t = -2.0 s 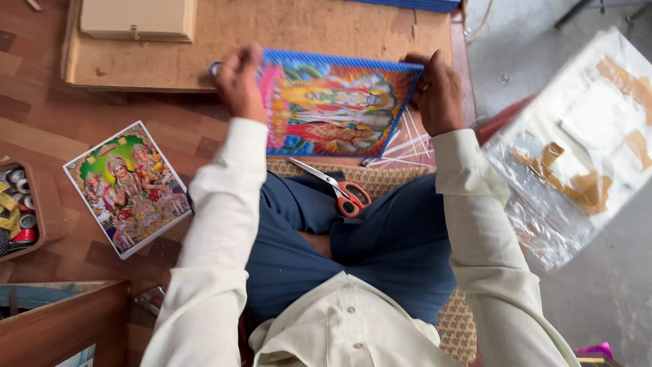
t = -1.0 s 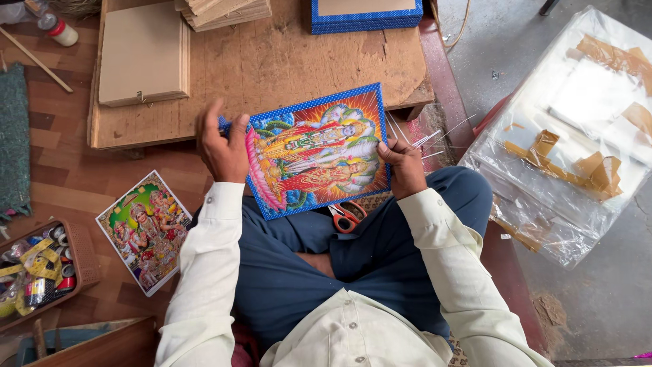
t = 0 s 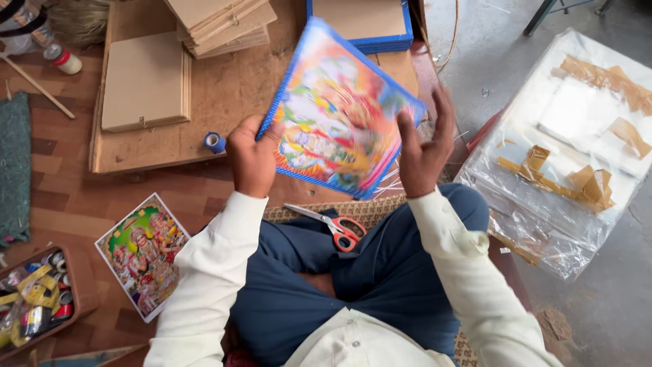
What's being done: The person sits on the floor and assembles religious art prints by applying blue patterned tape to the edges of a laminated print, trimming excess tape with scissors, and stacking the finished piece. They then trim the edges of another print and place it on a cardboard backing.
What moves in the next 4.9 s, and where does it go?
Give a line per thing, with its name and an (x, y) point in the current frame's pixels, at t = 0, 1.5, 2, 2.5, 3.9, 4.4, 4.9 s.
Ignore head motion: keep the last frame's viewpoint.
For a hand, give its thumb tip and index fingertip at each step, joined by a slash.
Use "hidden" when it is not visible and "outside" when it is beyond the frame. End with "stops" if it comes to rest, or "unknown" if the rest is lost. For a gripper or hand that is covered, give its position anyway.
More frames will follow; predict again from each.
blue-bordered deity picture: (340, 110) (359, 19) (355, 13) (355, 13) (355, 13) (355, 13) hidden
brown cardboard backing sheet: (143, 80) (143, 80) (143, 80) (144, 98) (322, 119) (313, 125) (303, 122)
left hand: (281, 124)/(277, 124) (322, 57)/(318, 35) (234, 101)/(212, 84) (144, 114)/(149, 125) (251, 130)/(234, 122) (285, 165)/(287, 158) (293, 175)/(275, 166)
right hand: (405, 114)/(433, 93) (401, 52)/(410, 33) (378, 148)/(374, 124) (378, 146)/(383, 139) (379, 126)/(373, 122) (339, 178)/(335, 147) (338, 170)/(354, 127)

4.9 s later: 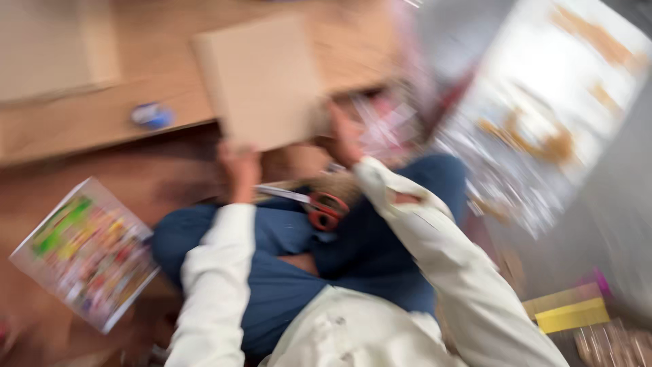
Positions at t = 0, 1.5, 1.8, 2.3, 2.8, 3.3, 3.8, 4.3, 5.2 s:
brown cardboard backing sheet: (261, 82) (278, 87) stops
green Lakshmi print with white border: (90, 255) (90, 255) (90, 250) (89, 239) (241, 98) (280, 106) (271, 99) (254, 70) (259, 75)
left hand: (255, 145)/(232, 135) (160, 235)/(135, 246) (136, 242)/(128, 242) (61, 252)/(59, 256) (298, 127)/(295, 118) (291, 157)/(291, 161) (325, 156)/(331, 154) (245, 124)/(200, 87) (215, 120)/(201, 115)
right hand: (307, 137)/(322, 87) (414, 169)/(416, 159) (415, 168)/(415, 159) (393, 168)/(398, 161) (330, 119)/(306, 134) (328, 169)/(329, 162) (335, 161)/(345, 129) (320, 153)/(323, 102) (308, 145)/(318, 101)

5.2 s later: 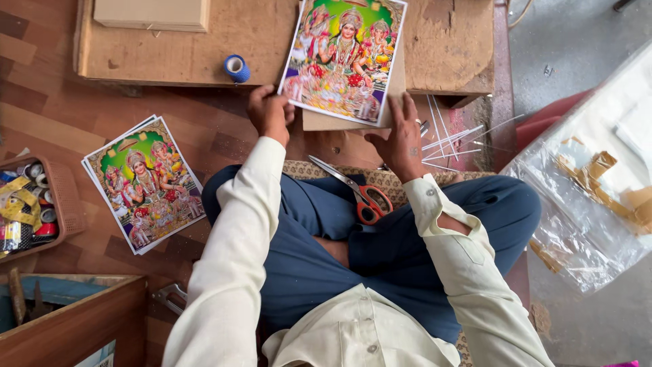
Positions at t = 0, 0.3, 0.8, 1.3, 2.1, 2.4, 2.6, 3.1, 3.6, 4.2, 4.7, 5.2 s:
green Lakshmi print with white border: (342, 57) (351, 64) (352, 64) (353, 64) (352, 64) (347, 61) (345, 61) (344, 61) (344, 73) (335, 83) (342, 93) (344, 100)
orange-handled scissors: (358, 191) (358, 191) (358, 191) (358, 191) (358, 191) (358, 191) (358, 191) (358, 191) (363, 195) (378, 212) (383, 187) (384, 190)
left hand: (285, 91)/(274, 82) (308, 123)/(295, 111) (315, 130)/(309, 101) (322, 131)/(311, 100) (322, 131)/(311, 102) (316, 127)/(304, 99) (312, 126)/(306, 109) (349, 121)/(355, 128) (346, 118)/(345, 130) (363, 127)/(366, 127) (373, 140)/(376, 136) (376, 147)/(378, 143)
right hand: (368, 138)/(392, 97) (381, 132)/(395, 101) (377, 133)/(395, 102) (379, 131)/(398, 100) (378, 130)/(397, 103) (374, 131)/(388, 102) (380, 129)/(380, 109) (384, 122)/(377, 109) (374, 203)/(372, 183) (398, 215)/(375, 217) (387, 197)/(376, 193) (380, 202)/(375, 194)

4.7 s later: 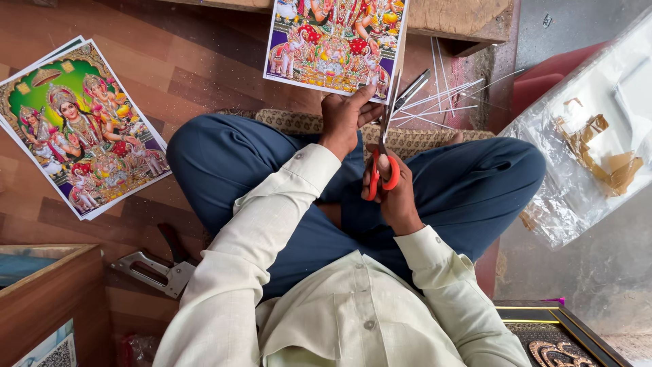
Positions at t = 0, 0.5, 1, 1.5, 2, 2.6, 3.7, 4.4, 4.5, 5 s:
green Lakshmi print with white border: (337, 24) (339, 34) (341, 32) (360, 37) (364, 37) (366, 39) (364, 31) stops
orange-handled scissors: (383, 145) (385, 147) (384, 150) (393, 143) (394, 142) (401, 130) (418, 91) (429, 71) (429, 70) (432, 63)
left hand: (369, 87)/(371, 82) (372, 96)/(373, 91) (372, 97)/(372, 93) (382, 108)/(383, 104) (384, 109)/(385, 107) (387, 111)/(384, 112) (389, 109)/(389, 103) stops
right hand: (385, 155)/(369, 149) (377, 160)/(368, 151) (373, 163)/(369, 150) (388, 147)/(376, 140) (389, 146)/(379, 143) (398, 127)/(390, 141) (417, 85)/(405, 103) (426, 70)/(414, 87) (427, 68)/(417, 85) (430, 64)/(420, 82)

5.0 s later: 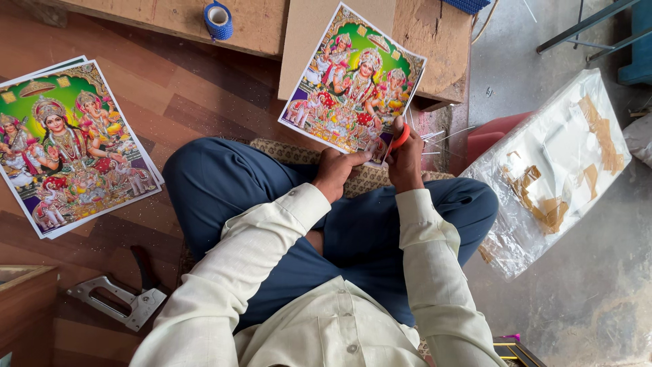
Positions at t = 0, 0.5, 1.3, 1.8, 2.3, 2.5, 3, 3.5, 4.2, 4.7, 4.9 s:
green Lakshmi print with white border: (354, 84) (353, 89) (331, 49) stops
orange-handled scissors: (405, 115) (409, 113) (331, 198) (316, 182) stops
left hand: (367, 153)/(367, 142) (365, 159)/(360, 148) (332, 124)/(323, 94) (297, 116)/(290, 72) (293, 113)/(288, 76) (293, 111)/(289, 75) (294, 110)/(287, 81) (293, 109)/(285, 84) (297, 110)/(289, 92) (280, 73)/(268, 65) (284, 78)/(277, 72)
right hand: (403, 116)/(394, 130) (404, 112)/(392, 119) (331, 222)/(333, 207) (362, 142)/(375, 115) (360, 127)/(368, 107) (359, 124)/(368, 105) (359, 121)/(363, 105) (359, 121)/(364, 105) (359, 120)/(367, 100) (361, 117)/(378, 97) (361, 117)/(373, 101)

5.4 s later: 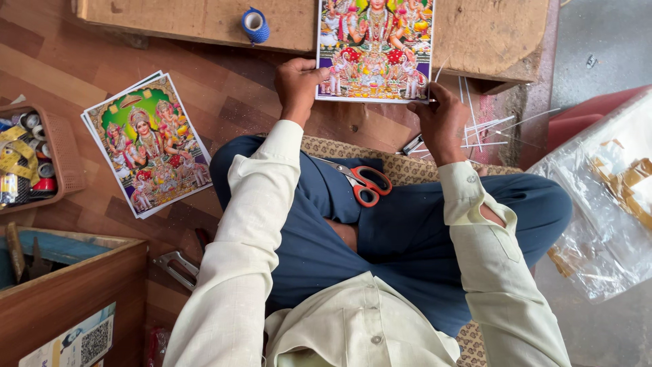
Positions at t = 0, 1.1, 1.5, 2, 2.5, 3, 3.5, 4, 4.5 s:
green Lakshmi print with white border: (375, 33) (375, 37) (376, 32) (376, 28) (378, 27) (380, 27) (337, 46) (334, 60) (342, 67)
orange-handled scissors: (352, 176) (352, 176) (352, 176) (352, 176) (352, 176) (352, 176) (352, 176) (371, 199) (406, 176)
left hand: (326, 70)/(322, 63) (340, 105)/(330, 70) (347, 90)/(324, 69) (354, 100)/(331, 77) (339, 88)/(325, 73) (346, 74)/(330, 64) (362, 106)/(359, 104) (373, 111)/(377, 116) (391, 116)/(394, 114)
right hand: (410, 105)/(424, 87) (430, 74)/(436, 65) (408, 101)/(434, 85) (400, 115)/(430, 85) (426, 88)/(424, 75) (407, 108)/(418, 84) (394, 148)/(395, 142) (376, 207)/(377, 195) (410, 189)/(395, 184)

